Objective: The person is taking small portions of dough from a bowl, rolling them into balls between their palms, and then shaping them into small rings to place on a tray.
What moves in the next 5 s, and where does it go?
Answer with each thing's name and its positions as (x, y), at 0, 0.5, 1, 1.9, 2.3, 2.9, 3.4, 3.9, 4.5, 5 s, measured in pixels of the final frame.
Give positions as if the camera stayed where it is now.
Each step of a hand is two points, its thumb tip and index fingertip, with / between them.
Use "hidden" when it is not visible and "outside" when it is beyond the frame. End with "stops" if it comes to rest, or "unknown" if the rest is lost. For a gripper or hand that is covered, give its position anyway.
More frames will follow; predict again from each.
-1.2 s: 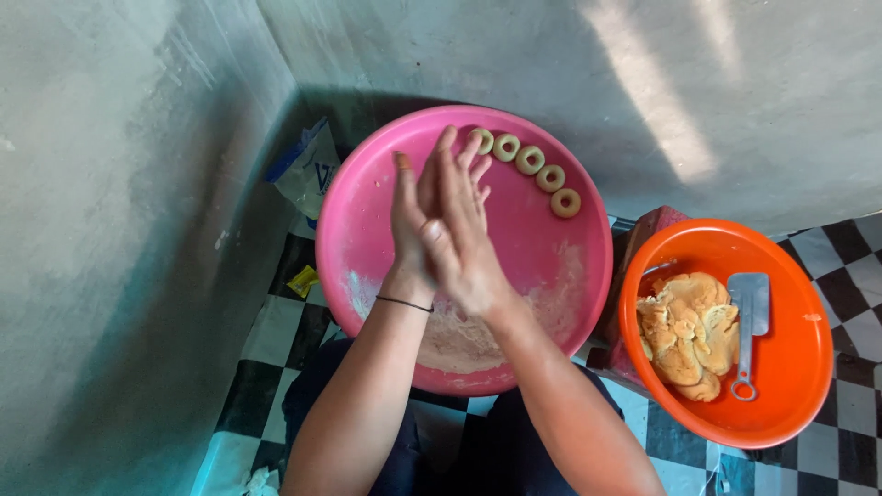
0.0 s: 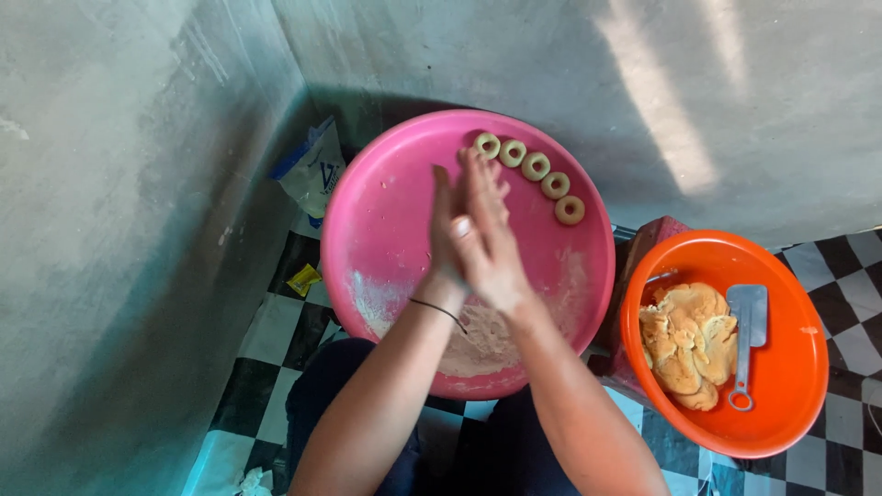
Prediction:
small pale dough ball: hidden hidden (522, 237) (521, 237) hidden hidden hidden hidden (505, 245) (501, 238)
left hand: (430, 175)/(475, 150) (439, 164)/(483, 154) (518, 203)/(546, 209) (517, 209)/(532, 198) (488, 170)/(503, 209) (427, 165)/(489, 154) (502, 198)/(510, 200) (529, 206)/(551, 209) (515, 220)/(518, 166) (412, 170)/(457, 143)
right hand: (452, 217)/(464, 153) (466, 191)/(497, 140) (565, 164)/(588, 140) (564, 168)/(572, 146) (572, 169)/(573, 145) (437, 221)/(456, 157) (532, 176)/(553, 140) (561, 179)/(569, 140) (572, 178)/(568, 133) (437, 222)/(457, 161)

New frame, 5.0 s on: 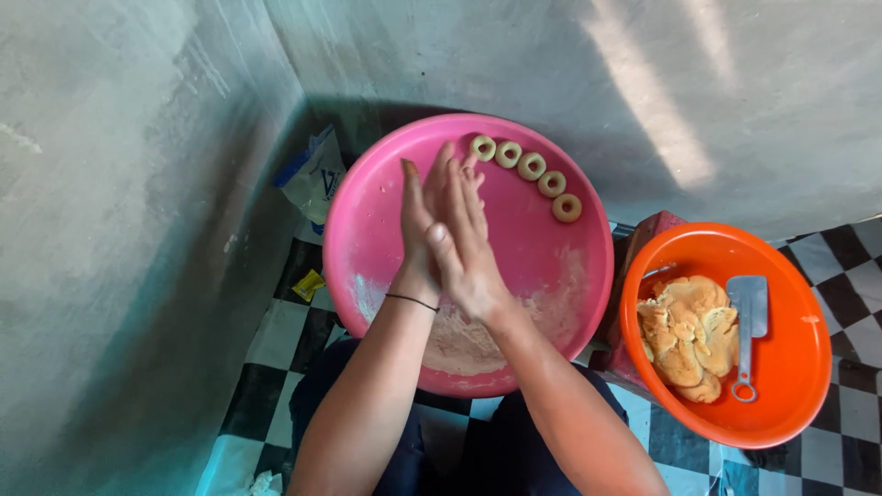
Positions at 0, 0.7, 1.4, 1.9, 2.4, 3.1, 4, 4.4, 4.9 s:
small pale dough ball: (498, 239) (494, 232) hidden hidden hidden hidden hidden hidden (469, 328)
left hand: (410, 175)/(453, 148) (482, 191)/(500, 201) (470, 198)/(484, 177) (495, 184)/(530, 169) (484, 252)/(545, 248) (447, 309)/(529, 266) (465, 314)/(530, 284) (456, 326)/(532, 298) (447, 280)/(503, 258)
right hand: (434, 224)/(451, 164) (567, 173)/(560, 141) (490, 190)/(496, 146) (460, 241)/(481, 156) (478, 291)/(505, 191) (430, 444)/(433, 318) (428, 481)/(431, 356) (412, 467)/(423, 346) (631, 324)/(624, 240)

